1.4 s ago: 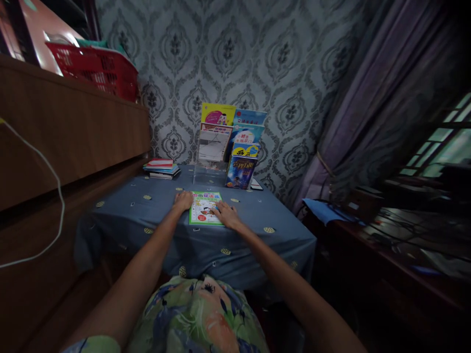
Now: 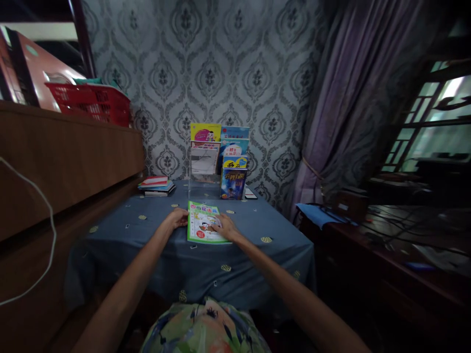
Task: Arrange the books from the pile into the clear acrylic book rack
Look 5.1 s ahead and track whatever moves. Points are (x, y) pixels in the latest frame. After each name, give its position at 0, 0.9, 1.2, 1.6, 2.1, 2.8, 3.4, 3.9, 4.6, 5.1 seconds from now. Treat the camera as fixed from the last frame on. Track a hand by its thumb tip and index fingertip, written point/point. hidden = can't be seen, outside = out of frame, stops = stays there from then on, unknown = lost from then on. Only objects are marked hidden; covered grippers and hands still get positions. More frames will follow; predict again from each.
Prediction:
right hand: (212, 224)/(213, 216) (221, 221)/(212, 219) (222, 221)/(213, 218) (218, 222)/(212, 219) (201, 211)/(195, 209) (215, 208)/(210, 205) (215, 209)/(209, 204) (211, 211)/(209, 205) stops

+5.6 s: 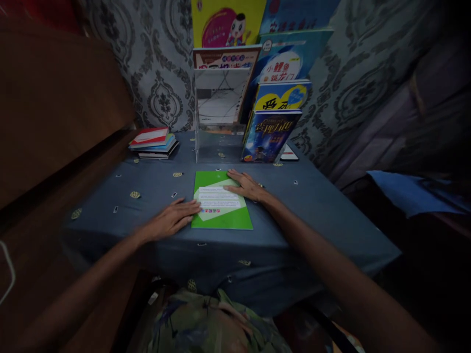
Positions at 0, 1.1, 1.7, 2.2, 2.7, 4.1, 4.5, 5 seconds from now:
green children's picture book: (219, 198) (225, 227) (224, 166) (220, 198) (220, 200) (194, 187) stops
left hand: (192, 218)/(203, 210) (188, 243)/(204, 232) (186, 131)/(182, 122) (200, 177)/(201, 173) (202, 181)/(205, 174) (219, 195)/(217, 193) (218, 190)/(219, 192) (220, 193)/(219, 192)
right hand: (223, 187)/(224, 173) (246, 258)/(232, 230) (249, 177)/(244, 183) (243, 192)/(241, 193) (217, 184)/(212, 176) (234, 172)/(226, 175) (237, 169)/(227, 168) (228, 180)/(222, 186)

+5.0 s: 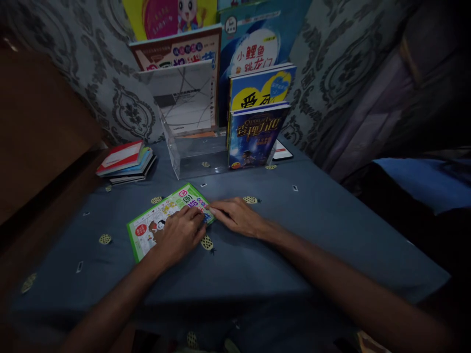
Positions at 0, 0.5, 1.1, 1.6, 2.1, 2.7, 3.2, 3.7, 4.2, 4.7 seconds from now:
green children's picture book: (169, 221) (170, 230) (183, 213) (180, 210) (179, 212) (179, 211) (182, 211) (177, 213) (180, 214) (179, 209)
left hand: (205, 224)/(204, 220) (178, 226)/(183, 214) (186, 210)/(191, 198) (186, 251)/(197, 237) (180, 238)/(191, 232) (190, 232)/(199, 225) (202, 191)/(208, 185) (179, 240)/(188, 221) (165, 206)/(164, 195) (155, 198)/(166, 192)
right hand: (210, 209)/(206, 215) (208, 210)/(198, 206) (209, 193)/(202, 186) (209, 194)/(202, 186) (204, 203)/(198, 203) (200, 259)/(194, 259) (202, 257)/(196, 257) (202, 252)/(195, 253) (205, 224)/(198, 216) (206, 207)/(207, 196)

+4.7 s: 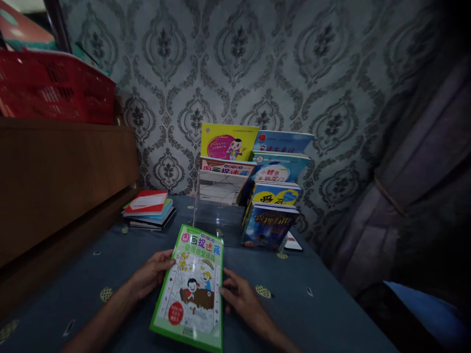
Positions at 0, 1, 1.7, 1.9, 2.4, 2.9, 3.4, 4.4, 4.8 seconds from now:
green children's picture book: (194, 280) (216, 268) (222, 287) (225, 298) (223, 307) (223, 307) (222, 305) (222, 301) (221, 300)
left hand: (180, 263)/(187, 257) (186, 254)/(193, 249) (202, 275)/(206, 276) (201, 287)/(214, 281) (200, 288)/(217, 282) (201, 286)/(217, 280) (195, 286)/(206, 261) (184, 298)/(203, 289) (197, 289)/(208, 281)
right hand: (219, 287)/(219, 270) (230, 280)/(225, 265) (243, 282)/(236, 265) (248, 297)/(237, 280) (221, 293)/(211, 271) (227, 272)/(229, 255) (228, 273)/(228, 256) stops

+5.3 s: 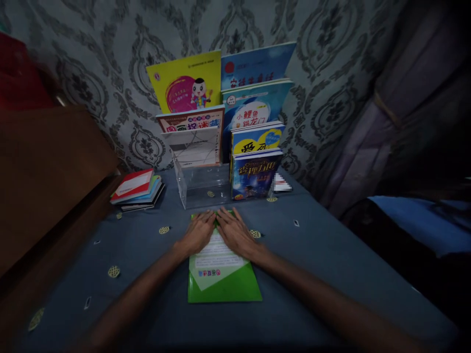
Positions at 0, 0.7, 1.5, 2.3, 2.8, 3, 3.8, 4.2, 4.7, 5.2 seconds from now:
left hand: (212, 225)/(218, 216) (213, 222)/(218, 215) (215, 226)/(224, 218) (215, 228)/(221, 220) (214, 229)/(221, 221) (212, 229)/(218, 222) (203, 228)/(207, 230) (197, 239)/(204, 232) (195, 258)/(202, 249) (198, 265)/(201, 266)
right hand: (218, 226)/(213, 217) (219, 225)/(214, 215) (229, 226)/(223, 216) (231, 227)/(227, 218) (230, 227)/(226, 218) (230, 227)/(226, 219) (229, 227)/(225, 219) stops

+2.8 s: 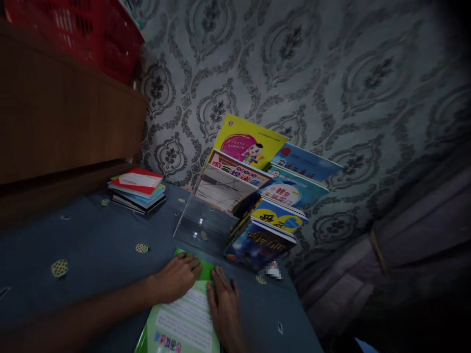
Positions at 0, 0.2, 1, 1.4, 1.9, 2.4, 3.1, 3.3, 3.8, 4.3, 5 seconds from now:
green children's picture book: (184, 314) (184, 313) (183, 315) (184, 315) (185, 312) (185, 312) (177, 316) (177, 319) (178, 317) (179, 318) (180, 323)
left hand: (193, 276)/(204, 270) (191, 275)/(200, 270) (183, 268)/(185, 271) (173, 279)/(183, 274) (162, 304)/(172, 295) (163, 318)/(163, 319) (188, 275)/(196, 271) (187, 275)/(195, 270) (187, 275)/(194, 271) (187, 274)/(192, 271) (183, 283)/(193, 271)
right hand: (209, 284)/(208, 270) (210, 284)/(208, 270) (209, 283)/(207, 269) (209, 282)/(207, 269) (208, 282)/(207, 269) (207, 282)/(206, 269) (206, 323)/(203, 294) outside/(200, 322) outside outside outside

